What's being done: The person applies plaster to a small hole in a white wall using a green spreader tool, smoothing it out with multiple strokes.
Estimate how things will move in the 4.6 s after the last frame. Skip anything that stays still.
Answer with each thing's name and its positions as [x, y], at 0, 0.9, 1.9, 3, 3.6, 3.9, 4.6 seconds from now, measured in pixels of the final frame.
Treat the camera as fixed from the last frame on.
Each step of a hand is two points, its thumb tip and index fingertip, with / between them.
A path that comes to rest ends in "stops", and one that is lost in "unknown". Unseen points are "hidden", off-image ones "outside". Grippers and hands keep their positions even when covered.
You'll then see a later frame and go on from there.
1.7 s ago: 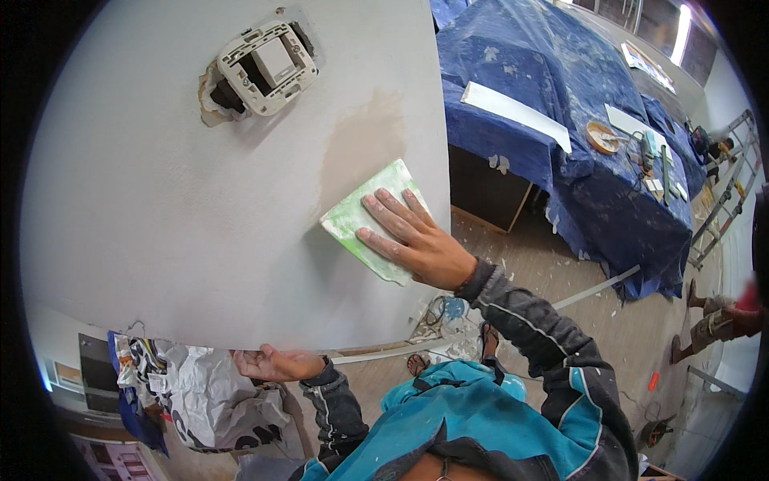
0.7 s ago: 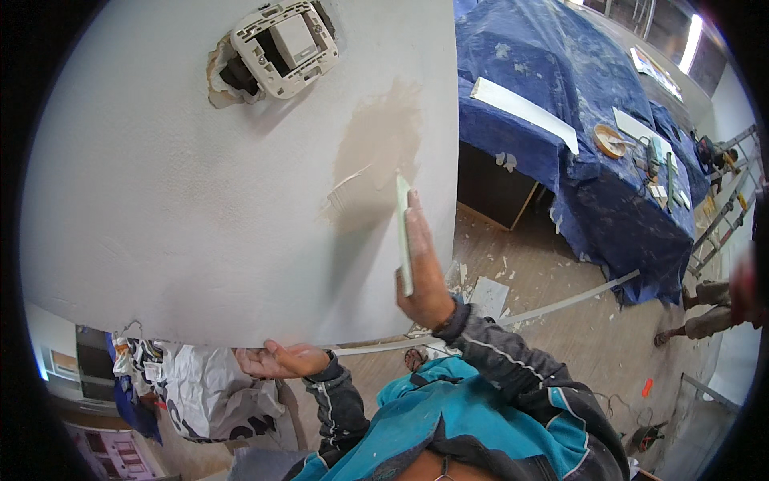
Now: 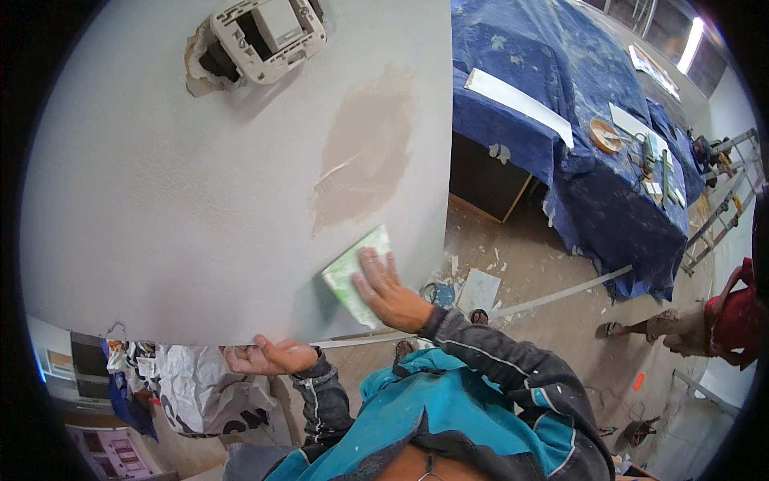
green plastic plaster spreader: [361, 274] [363, 198] [424, 212] [446, 150] [434, 161] [450, 156] [449, 154]
left hand: [253, 337]/[224, 337] [255, 336]/[228, 345] [253, 342]/[230, 352] [235, 345]/[217, 358] [234, 349]/[224, 358] [244, 316]/[231, 327] [253, 337]/[232, 341]
right hand: [375, 298]/[354, 273] [391, 244]/[355, 185] [461, 236]/[415, 221] [470, 174]/[453, 152] [464, 191]/[451, 171] [466, 167]/[455, 154] [458, 181]/[450, 147]

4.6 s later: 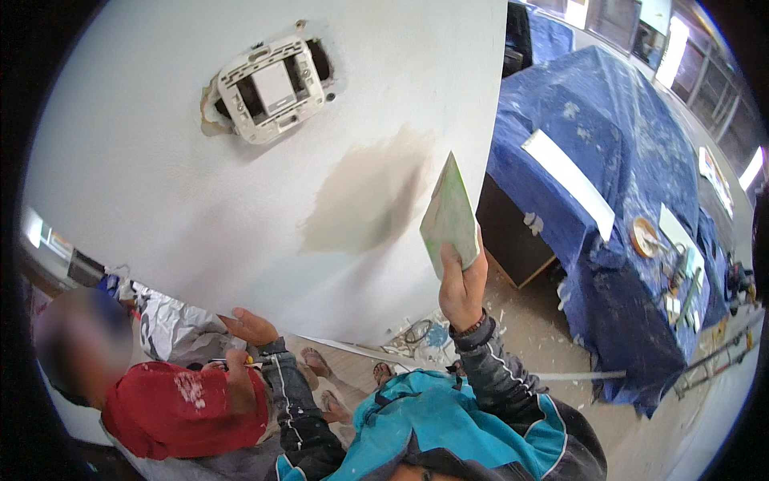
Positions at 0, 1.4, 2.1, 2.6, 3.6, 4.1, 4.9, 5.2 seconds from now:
green plastic plaster spreader: [449, 219] [437, 198] [416, 177] [427, 196] [417, 229] [387, 256] [411, 218] [391, 240]
left hand: [234, 305]/[217, 300] [235, 308]/[221, 296] [237, 311]/[223, 309] [230, 315]/[219, 294] [198, 297]/[185, 266] [199, 293]/[183, 269] [208, 299]/[194, 283] [211, 301]/[194, 287]
right hand: [448, 248]/[455, 212] [445, 255]/[405, 238] [437, 229]/[404, 224] [438, 243]/[401, 231] [401, 272]/[426, 218] [380, 286]/[367, 256] [413, 255]/[385, 231] [396, 273]/[372, 238]

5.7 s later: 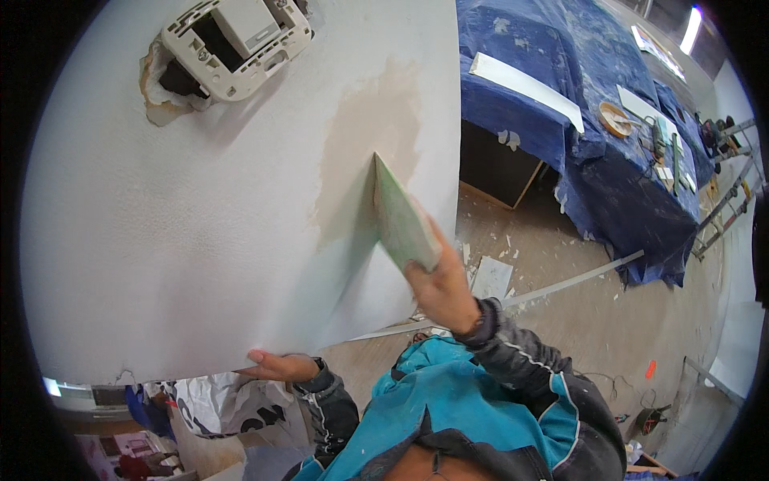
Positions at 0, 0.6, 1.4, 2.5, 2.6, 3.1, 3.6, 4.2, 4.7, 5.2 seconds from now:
green plastic plaster spreader: [402, 219] [383, 206] [402, 199] [441, 249] [449, 246] [404, 200] [408, 175] [451, 175] [409, 190] [388, 225]
left hand: [247, 352]/[217, 346] [247, 350]/[217, 350] [242, 354]/[214, 354] [256, 348]/[220, 342] [257, 349]/[221, 343] [257, 353]/[218, 346] [255, 355]/[222, 346] [254, 355]/[224, 351] [260, 350]/[223, 347] [265, 350]/[226, 340]
right hand: [418, 268]/[407, 204] [380, 247]/[371, 209] [409, 238]/[384, 199] [451, 281]/[448, 246] [448, 280]/[455, 243] [415, 236]/[384, 240] [425, 203]/[394, 213] [466, 209]/[439, 186] [431, 227]/[405, 182] [388, 263]/[378, 204]

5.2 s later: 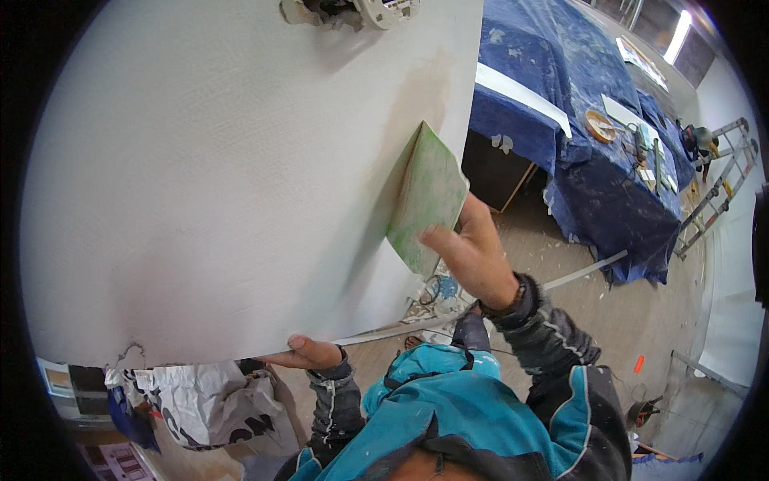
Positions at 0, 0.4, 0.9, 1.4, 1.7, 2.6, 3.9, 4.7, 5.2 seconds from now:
green plastic plaster spreader: [427, 198] [487, 173] [483, 316] [506, 253] [488, 278] [510, 267] [522, 241] [528, 237] [538, 233]
left hand: [285, 338]/[235, 333] [288, 334]/[235, 329] [302, 341]/[264, 335] [394, 334]/[361, 336] [480, 321]/[461, 315] [514, 308]/[493, 301] unknown
right hand: [428, 234]/[416, 179] [524, 200]/[493, 172] [494, 319]/[488, 309] [515, 259]/[506, 256] [502, 282]/[490, 281] [521, 290]/[508, 288] [526, 275]/[520, 256] [531, 266]/[527, 247] [544, 246]/[537, 233]

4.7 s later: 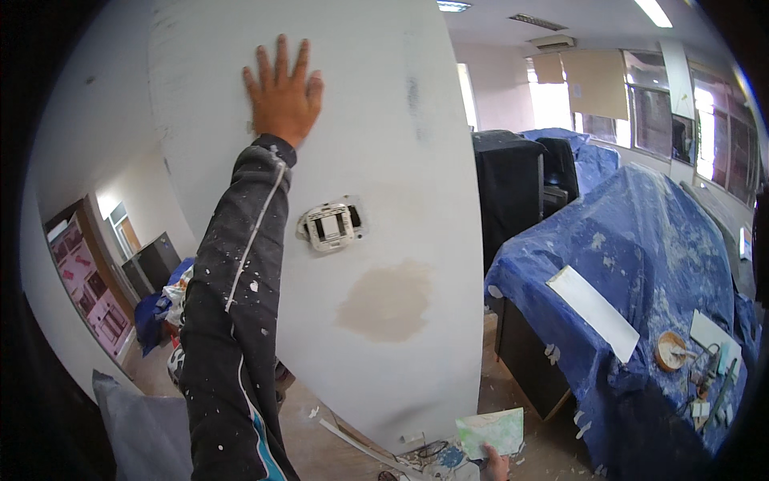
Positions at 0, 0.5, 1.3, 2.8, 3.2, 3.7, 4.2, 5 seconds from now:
green plastic plaster spreader: [491, 433] [506, 436] [554, 458] [498, 416] [483, 423] [483, 441] [465, 479] outside
left hand: [316, 74]/[305, 40] [472, 175]/[481, 141] [462, 231]/[477, 197] [190, 176]/[172, 147] [243, 281]/[220, 259] [305, 358]/[295, 341] [371, 457]/[370, 447] [245, 234]/[220, 203]
right hand: [477, 456]/[484, 440] [500, 448]/[508, 437] [544, 467]/[542, 460] [475, 422]/[473, 416] [478, 431]/[476, 423] [481, 453]/[485, 442] outside outside

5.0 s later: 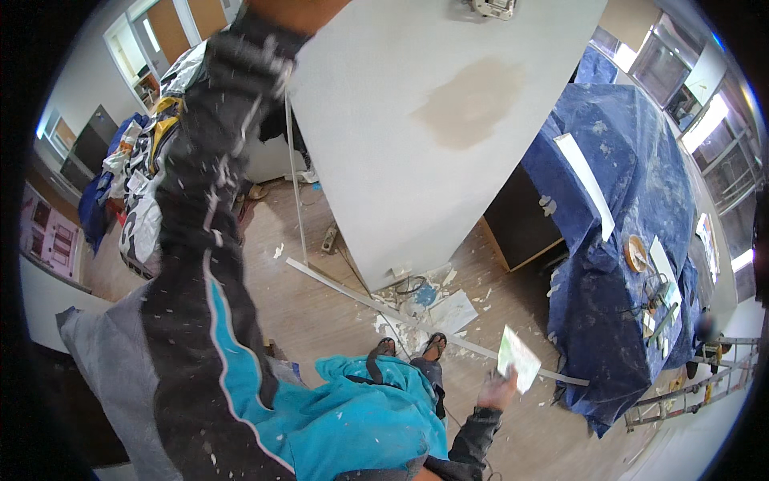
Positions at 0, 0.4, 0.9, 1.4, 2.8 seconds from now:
green plastic plaster spreader: [518, 358] [483, 312] [509, 391] [518, 334] [553, 285]
left hand: outside [396, 120]/[424, 80] [360, 277]/[360, 256] [384, 336]/[377, 326] [542, 288]/[542, 284]
right hand: [513, 369]/[513, 362] [484, 326]/[481, 320] [510, 403]/[510, 397] [519, 343]/[512, 336] [571, 326]/[565, 317]

